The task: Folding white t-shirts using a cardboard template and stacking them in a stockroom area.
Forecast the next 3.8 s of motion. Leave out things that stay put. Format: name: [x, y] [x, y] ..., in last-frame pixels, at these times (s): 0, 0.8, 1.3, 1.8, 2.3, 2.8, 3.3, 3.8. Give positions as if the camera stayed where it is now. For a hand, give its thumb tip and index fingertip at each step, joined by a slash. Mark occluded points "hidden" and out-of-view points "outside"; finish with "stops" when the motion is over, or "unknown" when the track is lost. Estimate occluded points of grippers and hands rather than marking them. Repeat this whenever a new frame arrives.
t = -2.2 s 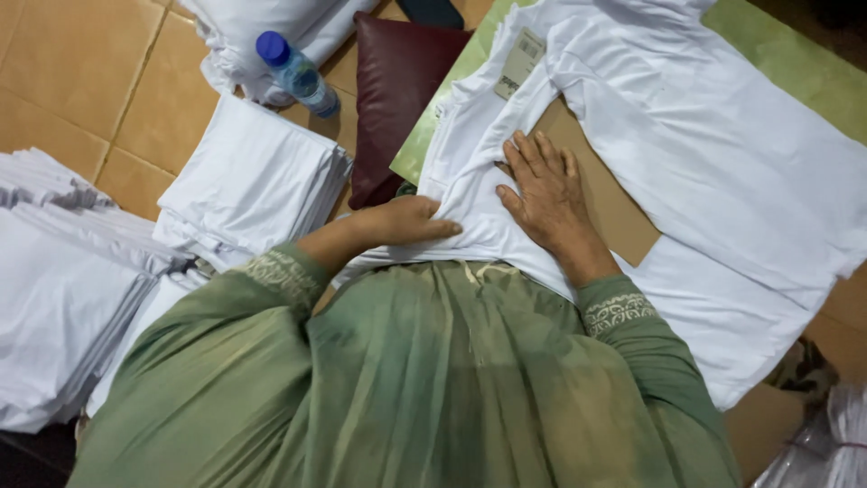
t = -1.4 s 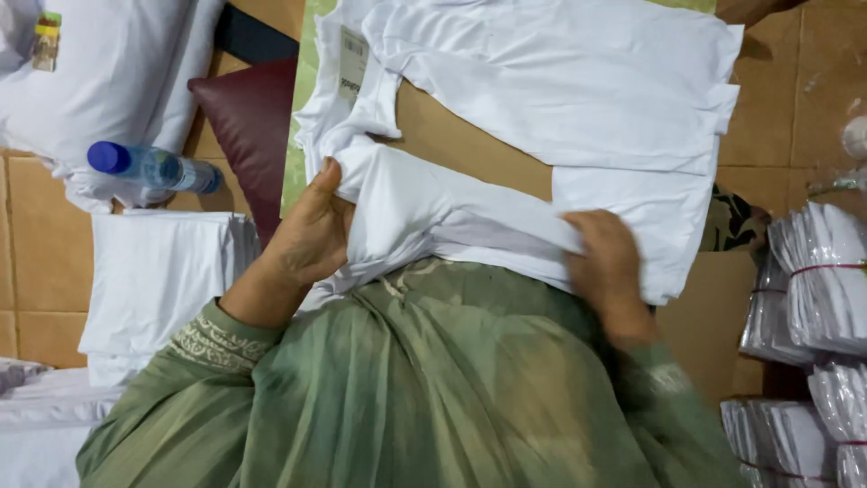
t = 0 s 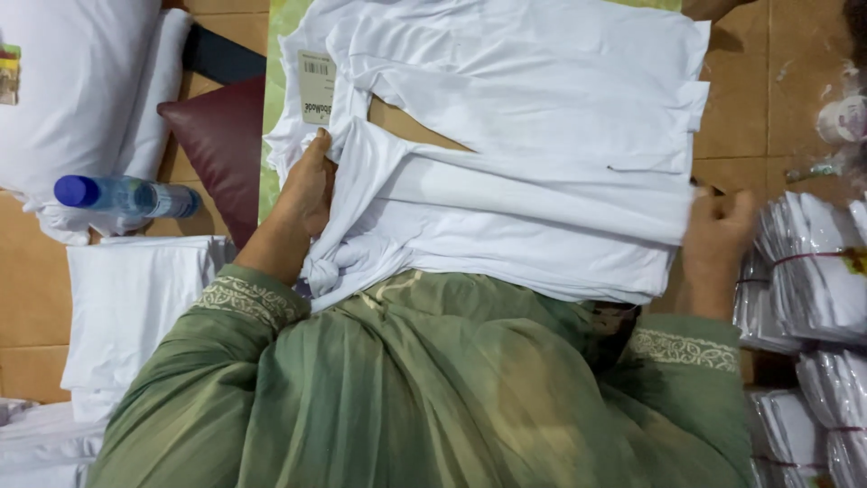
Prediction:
white t-shirt: [508, 156] [508, 163] [503, 152] [498, 156] [485, 162] [468, 152] [501, 156] [495, 152]
left hand: [326, 132]/[348, 144] [325, 134]/[341, 135] [323, 132]/[341, 144] [341, 154]/[352, 155] [327, 132]/[354, 143] [318, 126]/[350, 121] [323, 122]/[337, 108] [323, 123]/[336, 111]
right hand: [707, 191]/[714, 189] [702, 191]/[716, 190] [688, 167]/[722, 136] [544, 204]/[543, 190] [337, 237]/[332, 230] outside [653, 161]/[671, 136] [692, 146]/[701, 143]

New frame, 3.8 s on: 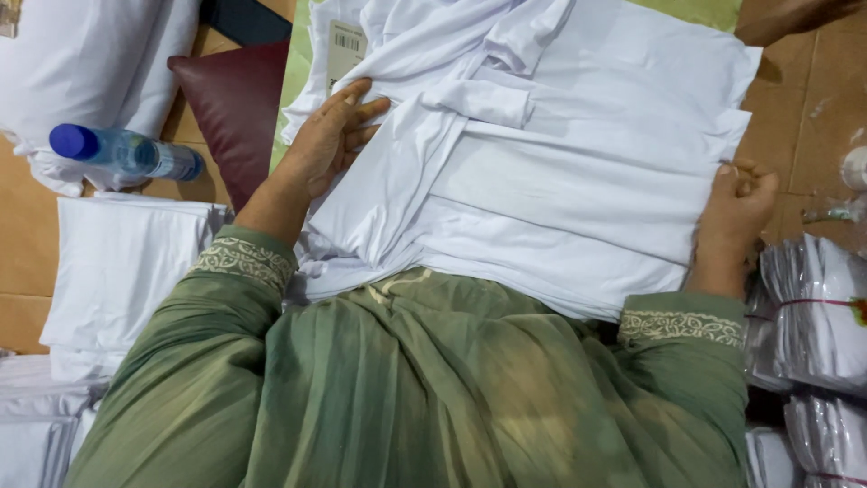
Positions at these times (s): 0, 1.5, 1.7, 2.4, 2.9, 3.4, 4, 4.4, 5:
white t-shirt: [528, 149] [527, 121] [517, 118] [539, 140] stops
left hand: [355, 95]/[367, 83] [351, 95]/[369, 86] [352, 95]/[378, 90] [341, 91]/[376, 112] [357, 99]/[366, 95] [359, 104]/[364, 87] stops
right hand: [729, 169]/[740, 167] [536, 52]/[532, 38] [739, 24]/outside [739, 212]/[748, 201] [731, 209]/[729, 225] [739, 197]/[767, 183] [599, 159]/[645, 121] [587, 148]/[635, 100] [700, 138]/[736, 118]

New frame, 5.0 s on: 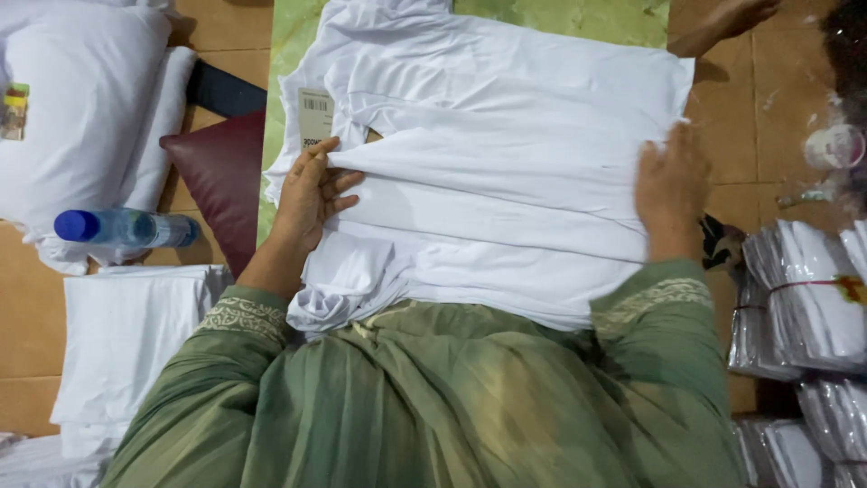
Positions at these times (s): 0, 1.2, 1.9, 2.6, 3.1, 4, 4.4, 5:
white t-shirt: [501, 169] [506, 173] [501, 170] [504, 199] [470, 167] [475, 175] [466, 172] [442, 177]
left hand: [324, 153]/[335, 142] [325, 151]/[336, 141] [325, 151]/[336, 142] [375, 175]/[391, 160] [364, 174]/[380, 161] [423, 200]/[415, 204] [430, 208]/[439, 179] [478, 141]/[451, 86]
right hand: [650, 145]/[681, 123] [677, 179]/[681, 167] [667, 154]/[668, 151] [707, 190]/[712, 151] [450, 152]/[460, 122] [532, 253]/[545, 243] [507, 256]/[514, 236] [472, 193]/[486, 146]

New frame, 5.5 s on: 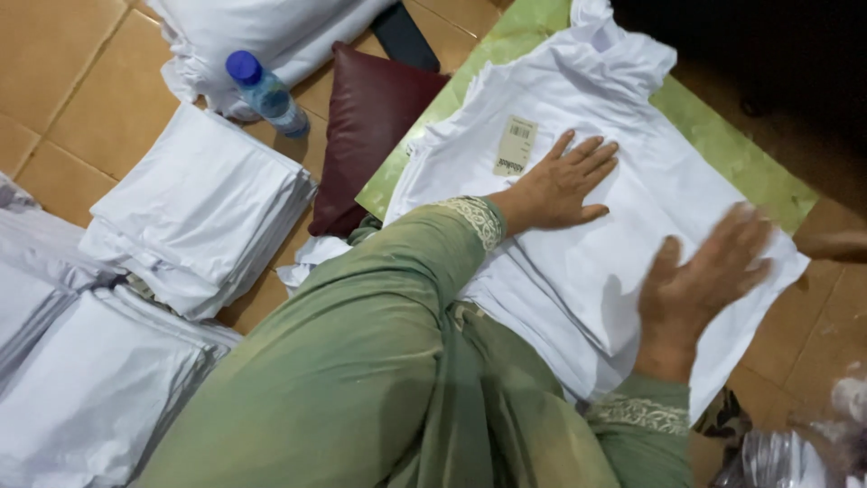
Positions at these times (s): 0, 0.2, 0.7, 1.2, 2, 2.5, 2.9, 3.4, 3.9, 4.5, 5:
white t-shirt: [596, 237] [596, 237] [593, 251] [613, 259] [604, 295] [514, 271] [214, 195] [173, 183] [178, 194] [185, 195] [185, 195]
left hand: [606, 212]/[616, 158] [607, 214]/[617, 162] [590, 186]/[601, 136] [524, 179]/[517, 161] [545, 264]/[547, 249] [446, 249]/[447, 236] [159, 221]/[169, 205] [138, 225]/[134, 226] [145, 247]/[162, 259] [424, 234]/[432, 213] [499, 189]/[505, 139]
right hand: [673, 236]/[746, 208] [649, 244]/[686, 229] [667, 324]/[700, 317] [635, 319]/[650, 300] [648, 368]/[664, 334] [620, 361]/[621, 314] [615, 309]/[624, 265] [617, 306]/[624, 279] [613, 300]/[647, 272] [586, 301]/[620, 272] [593, 301]/[623, 273]

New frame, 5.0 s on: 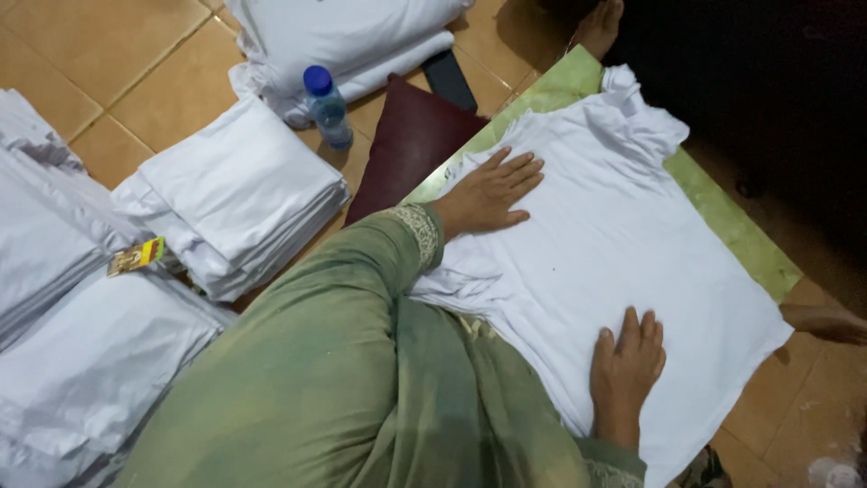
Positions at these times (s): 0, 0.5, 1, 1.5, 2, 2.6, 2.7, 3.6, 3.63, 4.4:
white t-shirt: [603, 264] [603, 264] [603, 264] [603, 264] [603, 264] [603, 264] [603, 264] [607, 275] [607, 276] [626, 274]
brown cardboard template: hidden hidden outside outside [626, 280] [639, 279] [626, 269] [599, 242] [597, 241] [632, 250]
left hand: [529, 218]/[539, 176] [529, 222]/[540, 181] [531, 222]/[548, 182] [532, 224]/[548, 184] [607, 260]/[595, 248] [573, 232]/[585, 236] [562, 215]/[571, 219] [517, 221]/[518, 207] [514, 224]/[516, 209] [502, 248]/[514, 226]
right hand: [604, 332]/[633, 310] [643, 487]/[666, 470] outside outside [555, 322]/[556, 303] [672, 370]/[676, 349] [651, 363]/[659, 355] [624, 298]/[630, 291] [622, 297]/[629, 289] [506, 187]/[521, 159]

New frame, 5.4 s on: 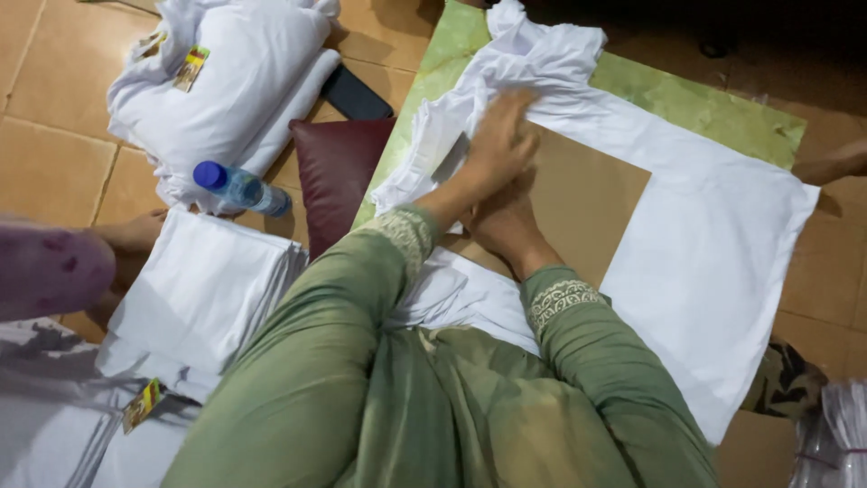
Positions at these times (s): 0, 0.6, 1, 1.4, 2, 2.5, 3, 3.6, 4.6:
white t-shirt: [603, 224] [612, 235] [607, 235] [593, 241] [575, 231] [573, 237] [571, 234] [577, 235] [577, 244]
left hand: [532, 134]/[537, 98] [512, 72]/[512, 65] [544, 46]/[546, 48] [475, 171]/[487, 153] [479, 182]/[481, 175] [475, 183]/[484, 169] [480, 182]/[482, 173] [489, 182]/[488, 178] [485, 184]/[500, 176]
right hand: [458, 203]/[469, 163] [455, 203]/[475, 149] [456, 203]/[475, 152] [456, 205]/[472, 200] [708, 212]/[704, 196] [827, 310]/[840, 305] [773, 264]/[776, 270] [517, 110]/[546, 119] [790, 331]/[806, 339]

